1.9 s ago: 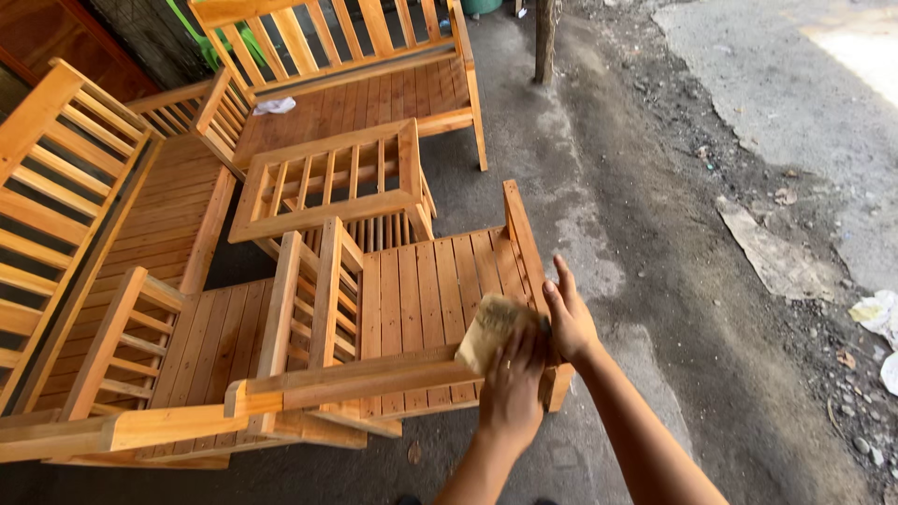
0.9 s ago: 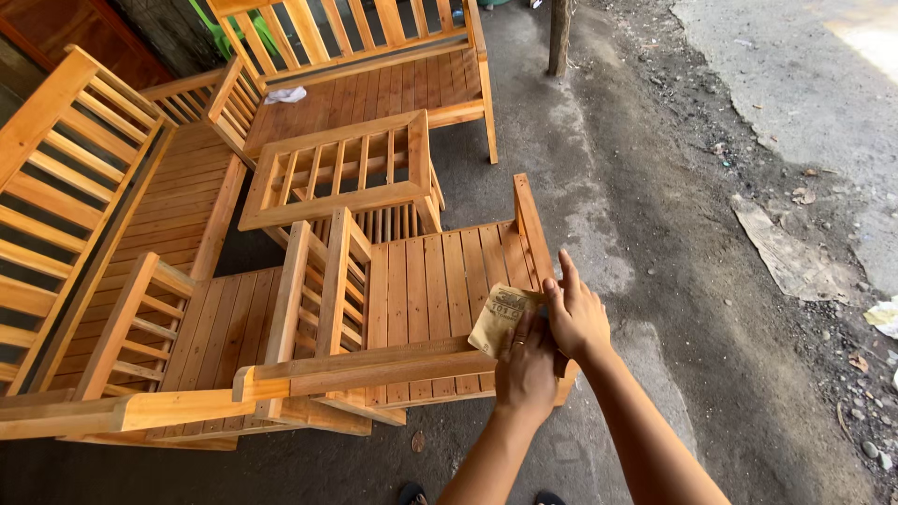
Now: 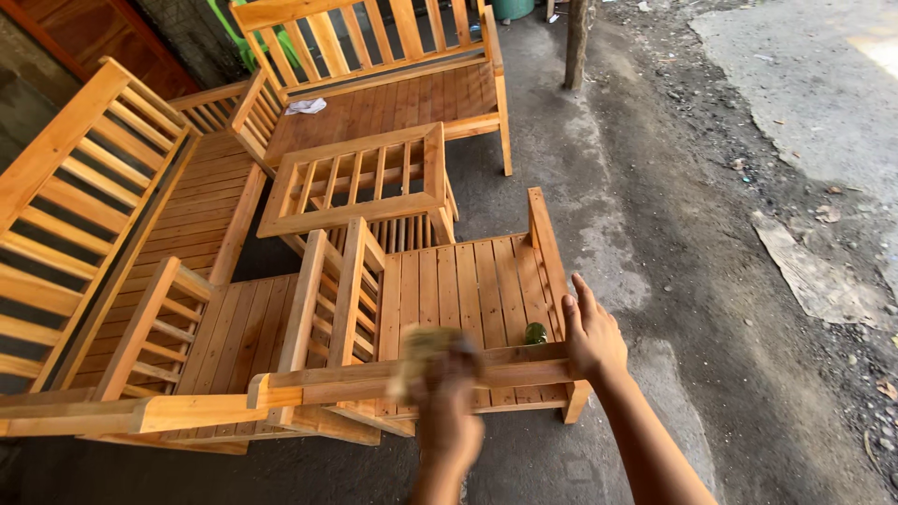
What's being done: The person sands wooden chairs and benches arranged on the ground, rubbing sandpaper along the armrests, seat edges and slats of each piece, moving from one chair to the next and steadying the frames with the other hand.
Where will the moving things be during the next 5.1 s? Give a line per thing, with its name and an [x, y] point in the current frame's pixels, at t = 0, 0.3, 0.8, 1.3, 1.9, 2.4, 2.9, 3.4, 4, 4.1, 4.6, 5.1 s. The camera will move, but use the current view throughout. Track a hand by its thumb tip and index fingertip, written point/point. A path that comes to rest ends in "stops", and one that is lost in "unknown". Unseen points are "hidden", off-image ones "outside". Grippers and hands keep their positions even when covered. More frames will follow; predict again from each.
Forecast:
folded sheet of sandpaper: [432, 362] [396, 375] [309, 388] [516, 350] [512, 345] [503, 341] [504, 348] [513, 338] [532, 340] [529, 337] [461, 343] [305, 370]
left hand: [457, 410]/[467, 384] [433, 393]/[418, 357] [350, 391]/[328, 365] [556, 371]/[543, 351] [537, 365]/[549, 362] [527, 363]/[541, 346] [530, 362]/[544, 357] [549, 364]/[545, 334] [575, 384]/[571, 347] [570, 385]/[572, 366] [490, 369]/[479, 330] [345, 364]/[326, 344]
right hand: [567, 296]/[577, 272] [567, 294]/[573, 272] [572, 294]/[578, 276] [570, 294]/[581, 273] [567, 295]/[581, 274] [569, 292]/[581, 273] [569, 292]/[583, 274] [576, 290]/[586, 271] [577, 289]/[585, 271] [578, 290]/[589, 272] [566, 288]/[574, 269] [544, 305]/[556, 273]

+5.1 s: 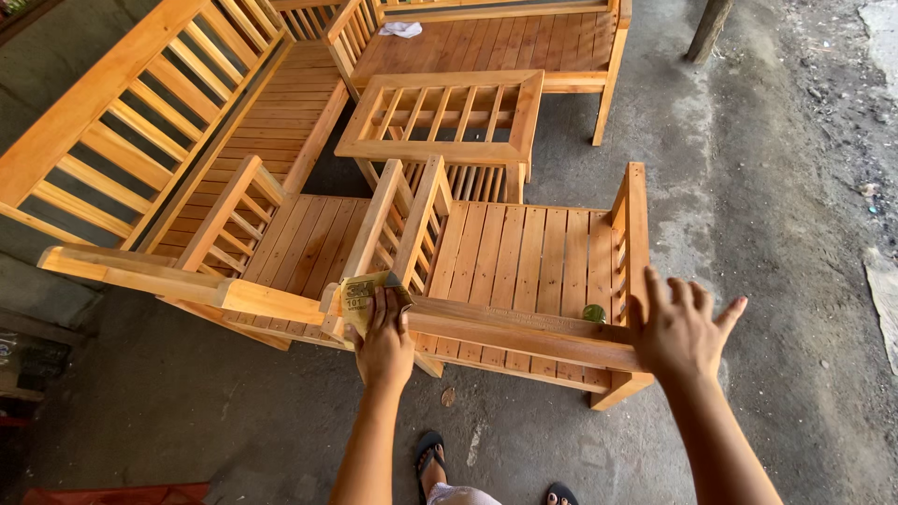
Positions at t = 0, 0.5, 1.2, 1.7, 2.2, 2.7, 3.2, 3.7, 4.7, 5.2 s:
folded sheet of sandpaper: [372, 300] [549, 310] [593, 323] [502, 306] [580, 295] [560, 324] [618, 335] [610, 343] [594, 333] [519, 344]
left hand: [410, 305]/[395, 280] [562, 351]/[578, 326] [612, 367]/[622, 336] [519, 342]/[522, 308] [547, 284]/[565, 272] [502, 290]/[504, 279] [495, 302]/[503, 289] [491, 302]/[500, 289] [489, 298]/[488, 285] [483, 300]/[484, 288]
right hand: [632, 299]/[654, 267] [657, 300]/[667, 279] [659, 297]/[670, 274] [649, 290]/[661, 268] [617, 298]/[614, 259] [583, 351]/[587, 307] [610, 372]/[612, 318] [615, 389]/[627, 356] [588, 366]/[595, 326] [543, 388]/[534, 337]

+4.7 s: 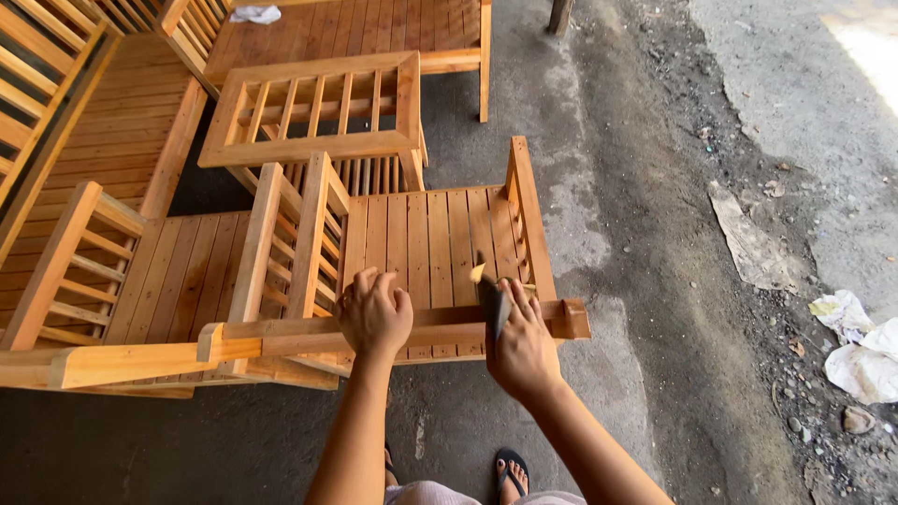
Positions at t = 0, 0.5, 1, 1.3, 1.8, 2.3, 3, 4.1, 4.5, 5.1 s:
folded sheet of sandpaper: [497, 304] [430, 330] [409, 325] [487, 312] [470, 324] [507, 325] [322, 328] [322, 335] [313, 345] [292, 330]
left hand: [394, 291]/[391, 278] [389, 294]/[388, 282] [328, 293]/[330, 275] [281, 306]/[282, 298] [291, 299]/[309, 291] [287, 301]/[304, 292] [282, 302]/[301, 291] [286, 298]/[304, 290] [292, 300]/[308, 290] [285, 300]/[302, 287]
right hand: [497, 336]/[496, 298] [460, 367]/[442, 321] [434, 364]/[405, 322] [479, 348]/[487, 305] [464, 351]/[464, 314] [488, 357]/[488, 314] [325, 373]/[314, 331] [335, 363]/[307, 332] [326, 365]/[293, 334] [315, 372]/[283, 330]

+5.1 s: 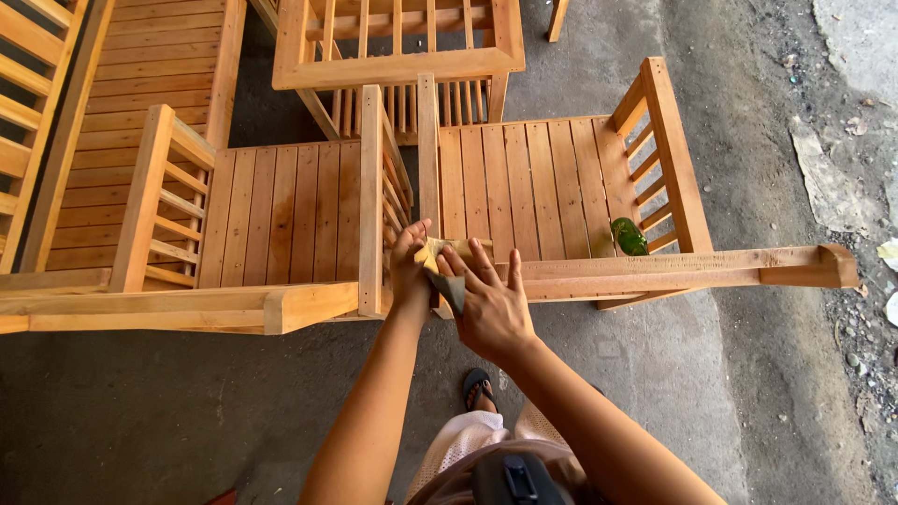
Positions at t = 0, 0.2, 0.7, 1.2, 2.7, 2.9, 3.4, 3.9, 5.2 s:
folded sheet of sandpaper: [449, 269] [455, 282] [589, 273] [623, 273] [631, 238] [476, 248] [479, 245] [476, 263] [403, 295]
left hand: [420, 237]/[430, 223] [420, 241]/[428, 226] [411, 244]/[427, 230] [406, 250]/[423, 235] [420, 235]/[419, 221] [411, 233]/[413, 218] [412, 235]/[413, 219] [400, 247]/[398, 230] [355, 276]/[342, 263]
right hand: [476, 313]/[442, 270] [474, 318]/[442, 269] [583, 297]/[578, 255] [610, 297]/[605, 255] [612, 257]/[626, 280] [475, 272]/[492, 290] [504, 275]/[510, 281] [491, 290]/[501, 292] [416, 311]/[415, 320]

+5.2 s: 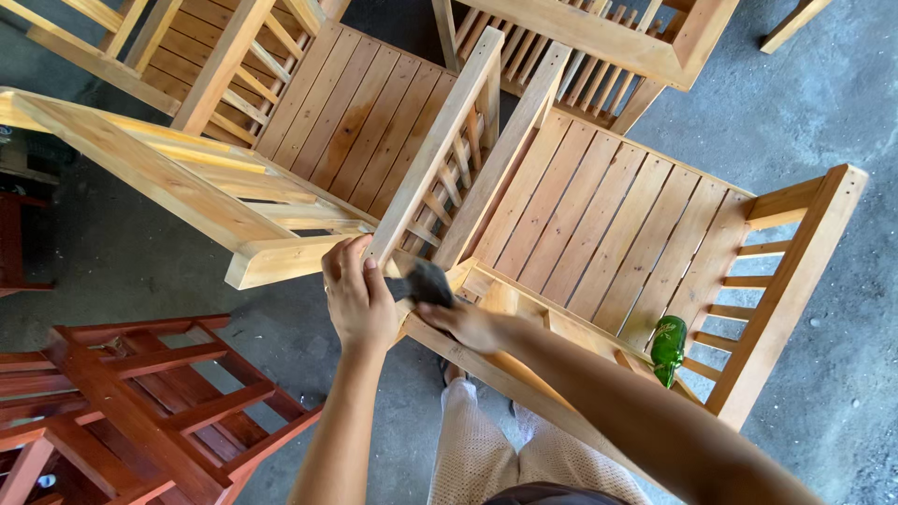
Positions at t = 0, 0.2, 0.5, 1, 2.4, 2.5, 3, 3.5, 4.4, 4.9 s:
folded sheet of sandpaper: [422, 282] [429, 296] [418, 287] [424, 289] [435, 275] [460, 291] [467, 297] [585, 368] [447, 314] [467, 310]
left hand: [370, 261]/[367, 239] [378, 260]/[374, 233] [373, 265]/[370, 233] [380, 267]/[368, 232] [410, 262]/[416, 238] [422, 268]/[421, 241] [444, 269]/[451, 242] [452, 277]/[464, 257] [427, 267]/[433, 234] [434, 264]/[438, 231]
right hand: [421, 310]/[423, 308] [427, 320]/[427, 319] [414, 314]/[415, 316] [420, 321]/[419, 328] [425, 317]/[430, 323] [464, 328]/[467, 324] [464, 332]/[471, 340] [576, 400]/[581, 413] [446, 336]/[444, 341] [476, 334]/[477, 328]

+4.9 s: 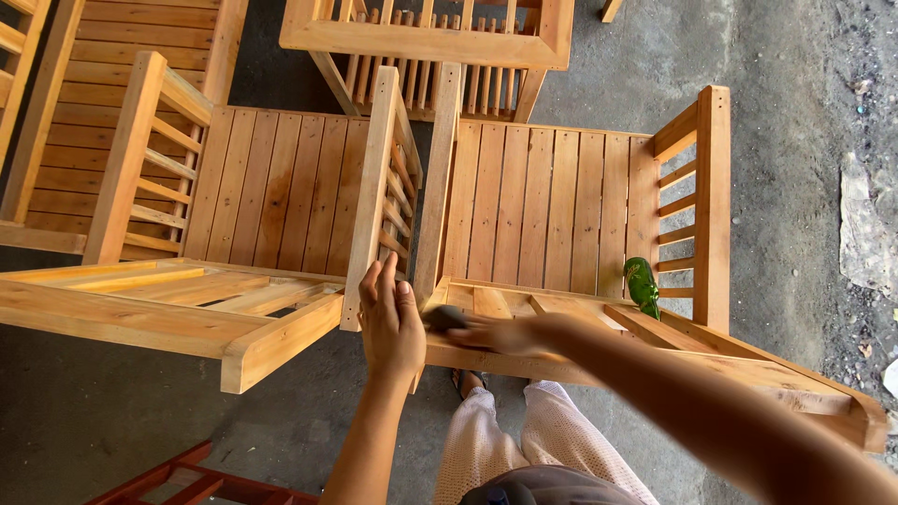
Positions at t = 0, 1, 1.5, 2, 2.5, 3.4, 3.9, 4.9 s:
folded sheet of sandpaper: [445, 318] [619, 336] [504, 327] [535, 331] [570, 336] [606, 355] [608, 342] [529, 334]
left hand: [401, 283]/[392, 253] [402, 285]/[390, 255] [489, 273]/[461, 231] [487, 269]/[461, 232] [493, 278]/[480, 238] [492, 278]/[464, 237] [491, 277]/[465, 235] [492, 281]/[490, 249]
right hand: [462, 336]/[460, 332] [633, 355]/[623, 344] [519, 355]/[508, 342] [483, 355]/[469, 337] [576, 356]/[567, 343] [620, 367]/[623, 373] [621, 355]/[613, 350] [568, 372]/[546, 352]

